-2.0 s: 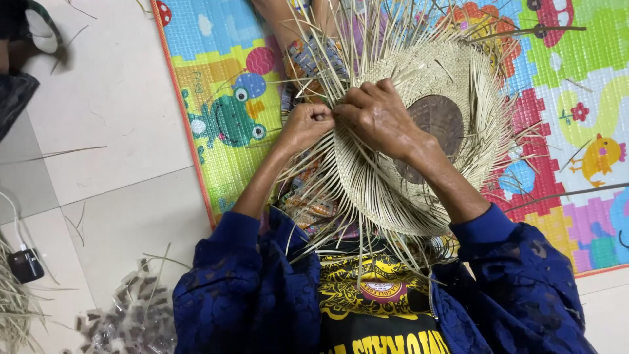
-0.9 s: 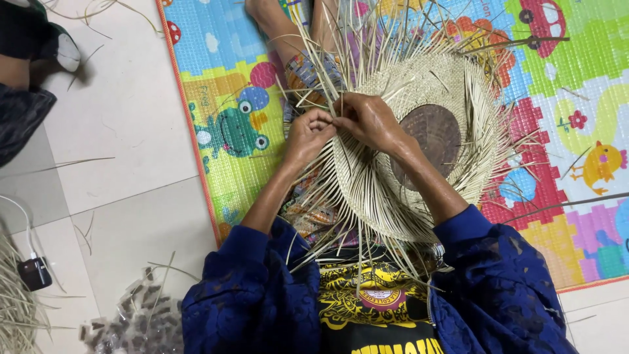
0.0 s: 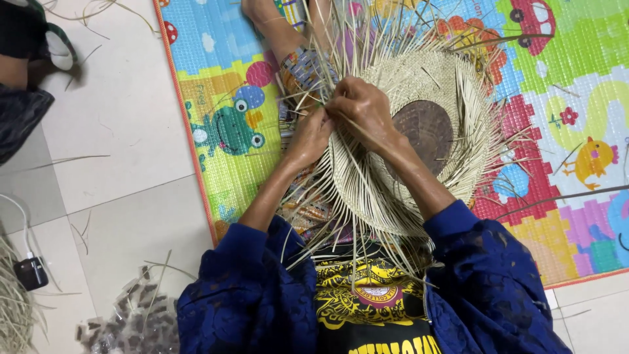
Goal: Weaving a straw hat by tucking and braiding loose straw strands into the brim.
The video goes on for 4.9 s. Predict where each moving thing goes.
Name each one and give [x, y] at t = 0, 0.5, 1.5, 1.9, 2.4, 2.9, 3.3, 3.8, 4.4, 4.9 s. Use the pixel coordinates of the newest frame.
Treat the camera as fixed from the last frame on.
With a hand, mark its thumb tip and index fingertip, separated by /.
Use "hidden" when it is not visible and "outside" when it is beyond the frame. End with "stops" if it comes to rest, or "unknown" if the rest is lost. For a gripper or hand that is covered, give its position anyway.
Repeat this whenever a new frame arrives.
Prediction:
left hand: [336, 123]/[336, 129] [337, 118]/[334, 112] [331, 110]/[324, 125] [344, 118]/[337, 125] [334, 155]/[330, 163] [345, 144]/[337, 147] [350, 133]/[337, 138] [344, 138]/[337, 139] [351, 134]/[341, 131] [343, 139]/[338, 133]
right hand: [331, 102]/[332, 104] [343, 115]/[342, 109] [343, 155]/[346, 152] [424, 135]/[430, 116] [403, 127]/[409, 101] [417, 126]/[429, 101] [425, 121]/[424, 105] [355, 130]/[345, 124] [358, 136]/[350, 128] [350, 138]/[343, 130]

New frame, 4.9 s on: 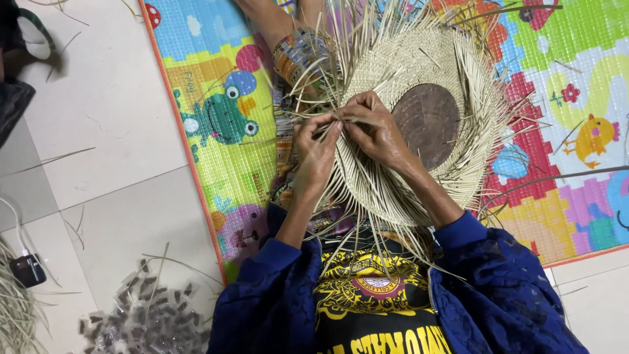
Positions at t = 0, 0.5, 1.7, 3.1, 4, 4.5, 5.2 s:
left hand: [340, 126]/[335, 119] [343, 125]/[338, 118] [322, 127]/[324, 125] [321, 125]/[324, 127] [326, 127]/[328, 126] stops
right hand: [347, 124]/[339, 116] [316, 159]/[315, 158] [336, 109]/[334, 108] [329, 137]/[337, 137] [344, 117]/[347, 115] [351, 99]/[342, 97] [331, 124]/[331, 120]

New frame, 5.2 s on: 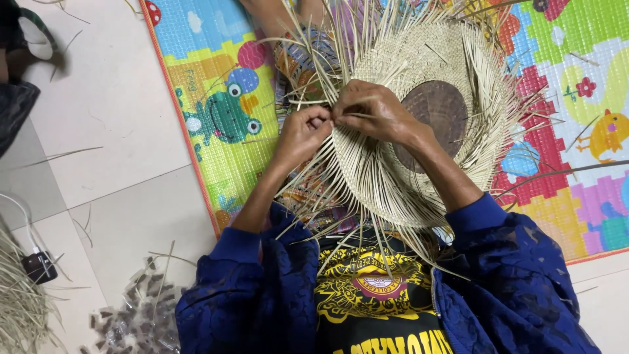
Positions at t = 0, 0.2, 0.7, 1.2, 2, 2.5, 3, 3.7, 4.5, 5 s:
left hand: [330, 125]/[332, 122] [329, 120]/[334, 120] [331, 121]/[332, 116] [327, 117]/[331, 124] [330, 115]/[330, 112] [329, 109]/[327, 113] [330, 110]/[326, 122] [334, 115]/[330, 118] [335, 106]/[326, 114] [201, 98]/[170, 88]
right hand: [337, 119]/[337, 114] [340, 135]/[337, 128] [335, 109]/[333, 106] [342, 128]/[340, 125] [343, 112]/[340, 107] [344, 129]/[347, 129] [386, 167]/[382, 166] [350, 113]/[338, 106] [315, 203]/[306, 199] [343, 112]/[346, 108]

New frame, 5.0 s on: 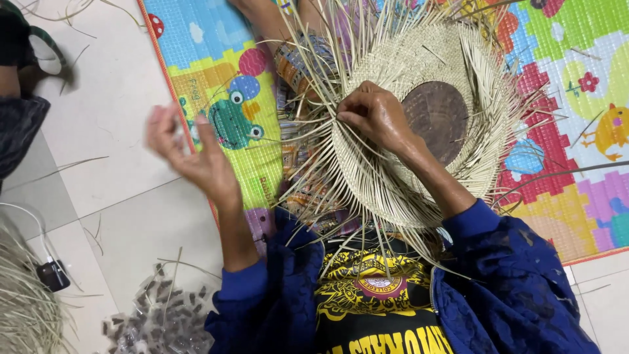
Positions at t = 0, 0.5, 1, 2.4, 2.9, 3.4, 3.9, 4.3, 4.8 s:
left hand: [201, 109]/[171, 101] [325, 123]/[326, 119] [323, 125]/[325, 124] [332, 128]/[337, 127] [331, 128]/[335, 129] [330, 125]/[330, 128] [328, 124]/[330, 121] [332, 120]/[333, 125] [334, 119]/[329, 120]
right hand: [342, 117]/[344, 113] [339, 119]/[340, 113] [342, 114]/[335, 117] [351, 120]/[349, 122] [341, 126]/[341, 123] [330, 103]/[330, 103] [337, 117]/[337, 113] [344, 131]/[341, 127] [344, 98]/[343, 91]

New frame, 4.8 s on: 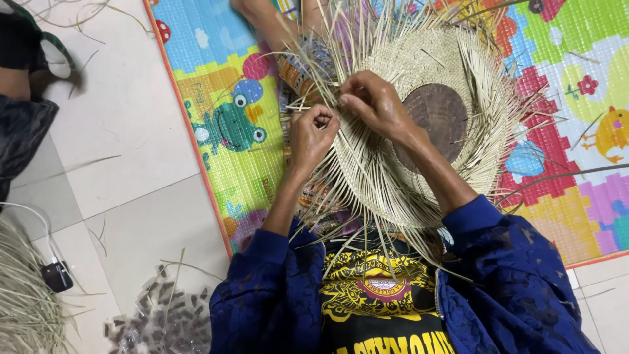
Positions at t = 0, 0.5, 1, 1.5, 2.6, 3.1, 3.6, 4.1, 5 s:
right hand: [345, 97]/[344, 92] [344, 124]/[350, 119] [369, 134]/[367, 129] [348, 116]/[341, 110] [347, 112]/[347, 110] [343, 118]/[344, 111] [342, 138]/[351, 136] [351, 113]/[352, 110] [344, 127]/[342, 125]

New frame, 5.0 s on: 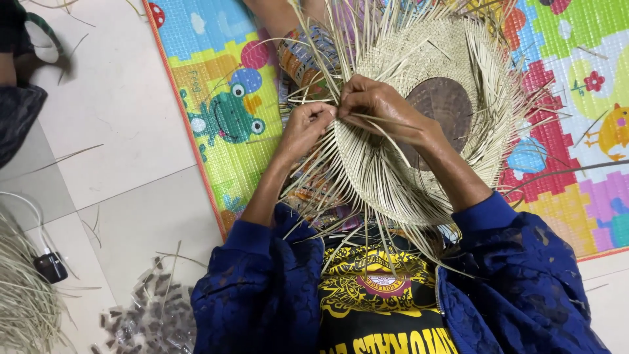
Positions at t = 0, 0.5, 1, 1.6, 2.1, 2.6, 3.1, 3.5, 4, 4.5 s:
left hand: [331, 114]/[337, 116] [331, 113]/[331, 113] [329, 107]/[330, 102] [332, 110]/[332, 108] [332, 107]/[332, 107] [331, 103]/[331, 103] [333, 103]/[329, 100] [338, 107]/[328, 101] [334, 110]/[322, 111] [333, 111]/[325, 101]
right hand: [344, 121]/[342, 119] [339, 97]/[339, 97] [341, 111]/[344, 111] [330, 86]/[329, 82] [346, 99]/[340, 95] [344, 114]/[346, 111] [389, 136]/[388, 137] [355, 114]/[348, 102] [349, 108]/[338, 98] [345, 112]/[345, 104]

